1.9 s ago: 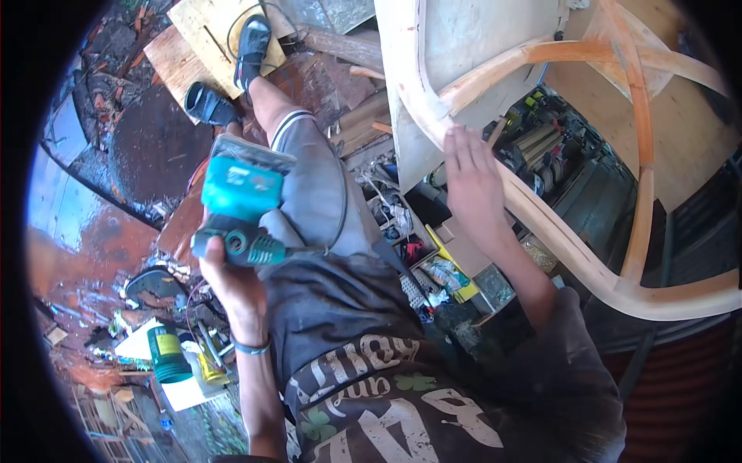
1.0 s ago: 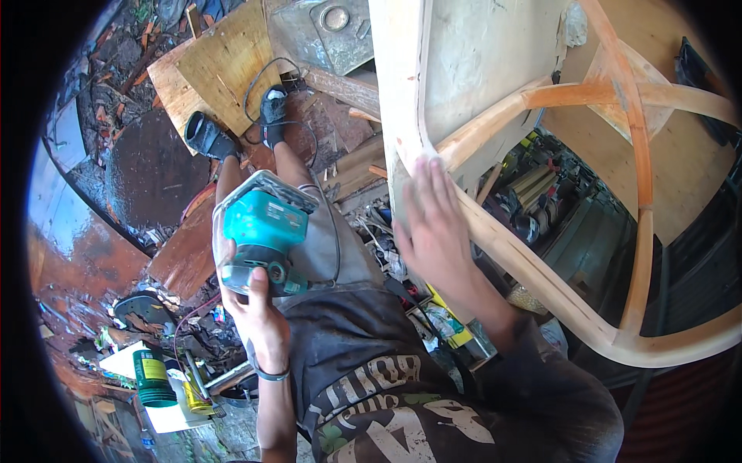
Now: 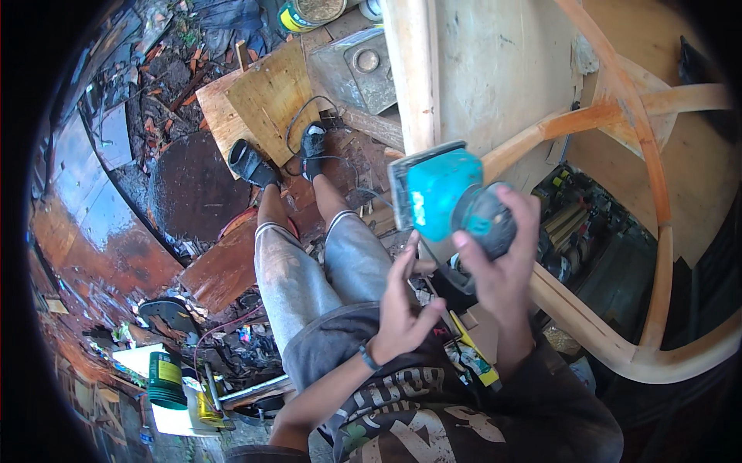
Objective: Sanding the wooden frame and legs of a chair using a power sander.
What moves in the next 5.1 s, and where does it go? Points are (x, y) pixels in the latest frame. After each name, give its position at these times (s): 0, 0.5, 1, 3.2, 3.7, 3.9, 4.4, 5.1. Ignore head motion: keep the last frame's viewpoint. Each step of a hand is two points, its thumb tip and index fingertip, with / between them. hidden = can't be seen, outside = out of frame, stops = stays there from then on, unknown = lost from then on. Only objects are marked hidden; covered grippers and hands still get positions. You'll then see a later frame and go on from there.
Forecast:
teal corded power sander: (450, 199) (477, 106) (437, 153) (468, 134) (463, 141) (454, 87) (417, 75) outside
left hand: (445, 302)/(411, 243) (427, 290)/(425, 271) (426, 300)/(426, 293) (415, 279)/(416, 275) (411, 280)/(413, 272) (413, 277)/(414, 268) (403, 275)/(405, 265) (374, 291)/(374, 256)
right hand: (457, 238)/(496, 188) (485, 123)/(532, 88) (438, 170)/(462, 125) (480, 135)/(523, 105) (468, 144)/(510, 113) (461, 119)/(510, 85) (426, 102)/(461, 56) outside

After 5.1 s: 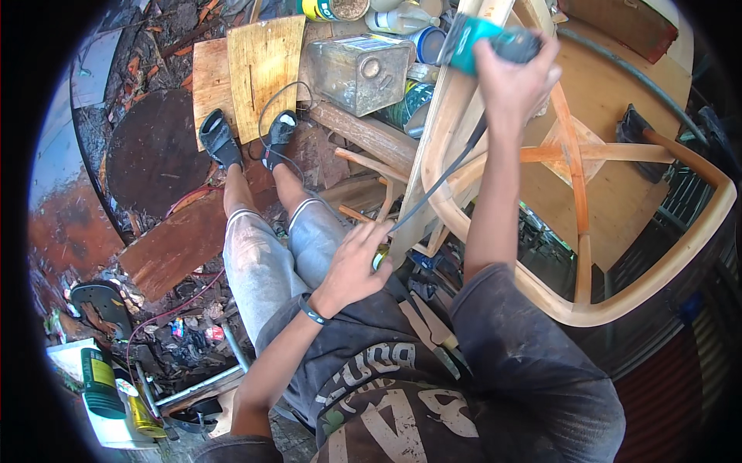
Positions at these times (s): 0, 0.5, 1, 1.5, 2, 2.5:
teal corded power sander: (483, 45) (448, 163) outside (469, 130) outside (485, 120)
left hand: (387, 263)/(390, 233) (353, 281)/(355, 265) (367, 204)/(375, 171) (314, 248)/(315, 236) (353, 195)/(350, 181) (355, 217)/(349, 209)
right hand: (484, 50)/(532, 39) (448, 169)/(483, 157) outside (468, 144)/(499, 129) outside (472, 137)/(505, 117)

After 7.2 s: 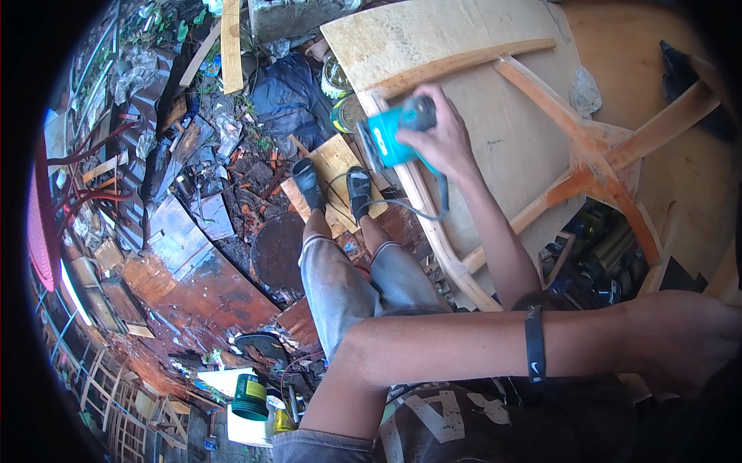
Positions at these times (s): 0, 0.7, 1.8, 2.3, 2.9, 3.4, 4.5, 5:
teal corded power sander: (393, 134) (385, 119) (401, 127) (445, 223) (420, 174) (432, 194) (431, 214) (423, 163)
right hand: (402, 131)/(419, 97) (398, 136)/(420, 103) (411, 158)/(426, 121) (445, 244)/(460, 214) (424, 202)/(441, 167) (437, 215)/(452, 184) (442, 246)/(454, 218) (431, 185)/(443, 151)

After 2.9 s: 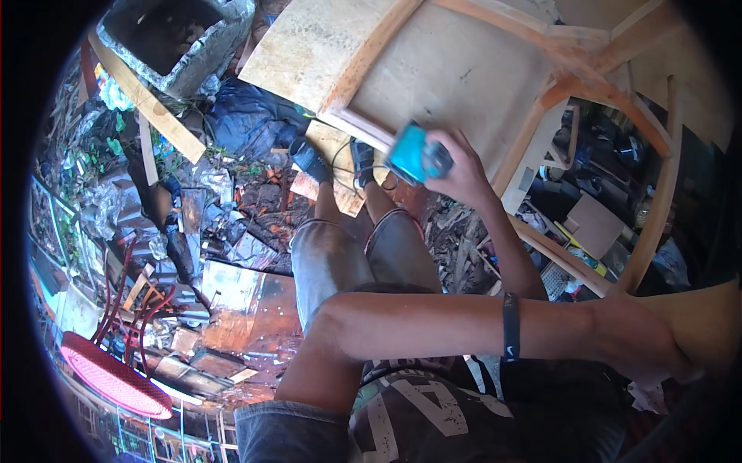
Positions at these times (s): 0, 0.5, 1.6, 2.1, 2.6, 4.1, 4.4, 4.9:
teal corded power sander: (415, 155) (434, 164) (440, 176) (412, 145) (459, 178) (378, 118) (395, 132) (434, 142)
left hand: (638, 384)/(642, 385) (637, 387)/(641, 388) (662, 379)/(666, 379) (660, 375)/(663, 373) (654, 384)/(658, 382) (637, 353)/(641, 347) (637, 352)/(641, 345) (626, 361)/(630, 352)
right hand: (430, 177)/(431, 141) (446, 180)/(447, 147) (462, 199)/(461, 172) (429, 160)/(426, 125) (474, 196)/(473, 166) (402, 122)/(393, 91) (412, 136)/(404, 106) (454, 147)/(435, 118)

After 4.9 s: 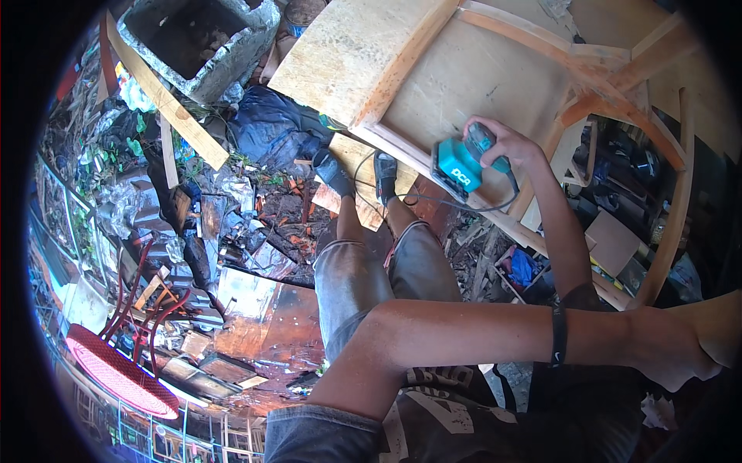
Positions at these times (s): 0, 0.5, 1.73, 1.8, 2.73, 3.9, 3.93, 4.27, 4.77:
teal corded power sander: (463, 160) (443, 142) (403, 156) (397, 153) (386, 161) (367, 150) (368, 152) (359, 157) (372, 158)
left hand: (644, 376)/(648, 368) (642, 373)/(647, 365) (647, 365)/(652, 355) (649, 364)/(654, 355) (653, 356)/(659, 345) (667, 337)/(672, 325) (667, 337)/(672, 325) (669, 334)/(674, 323) (672, 333)/(678, 322)
right hand: (482, 165)/(464, 135) (459, 138)/(438, 114) (415, 167)/(417, 129) (411, 167)/(413, 128) (393, 167)/(400, 129) (387, 172)/(389, 130) (387, 174)/(389, 132) (378, 180)/(377, 142) (388, 182)/(388, 145)

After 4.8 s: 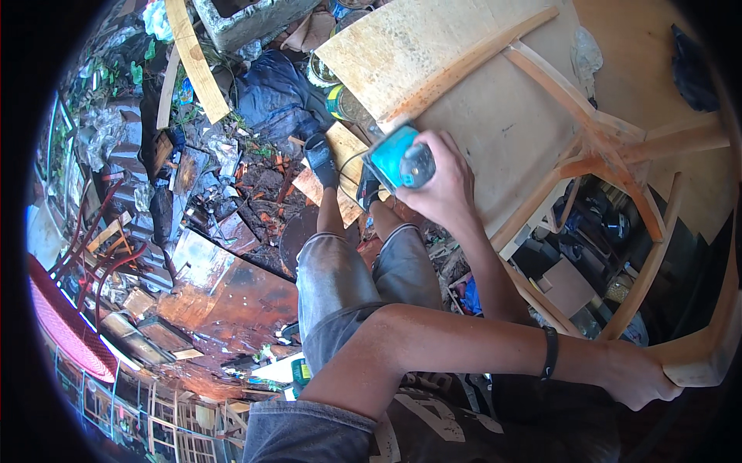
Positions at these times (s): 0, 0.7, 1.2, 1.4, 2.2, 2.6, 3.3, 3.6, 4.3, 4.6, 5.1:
teal corded power sander: (399, 159) (412, 182) (416, 187) (383, 144) (383, 155) (394, 155) (383, 147) (405, 185) (389, 162) (403, 174) (400, 162)
left hand: (632, 368)/(638, 359) (646, 366)/(649, 358) (647, 370)/(650, 357) (647, 376)/(652, 359) (402, 189)/(362, 169) (400, 186)/(380, 170) (365, 182)/(360, 159) (391, 214)/(388, 188) (364, 188)/(363, 166) (390, 205)/(387, 182) (403, 196)/(394, 175)
right hand: (406, 186)/(420, 151) (400, 204)/(413, 170) (405, 203)/(421, 176) (370, 179)/(389, 150) (369, 192)/(393, 165) (386, 189)/(401, 167) (361, 200)/(374, 167) (370, 212)/(389, 187) (357, 200)/(375, 169) (371, 211)/(390, 179) (390, 212)/(409, 173)

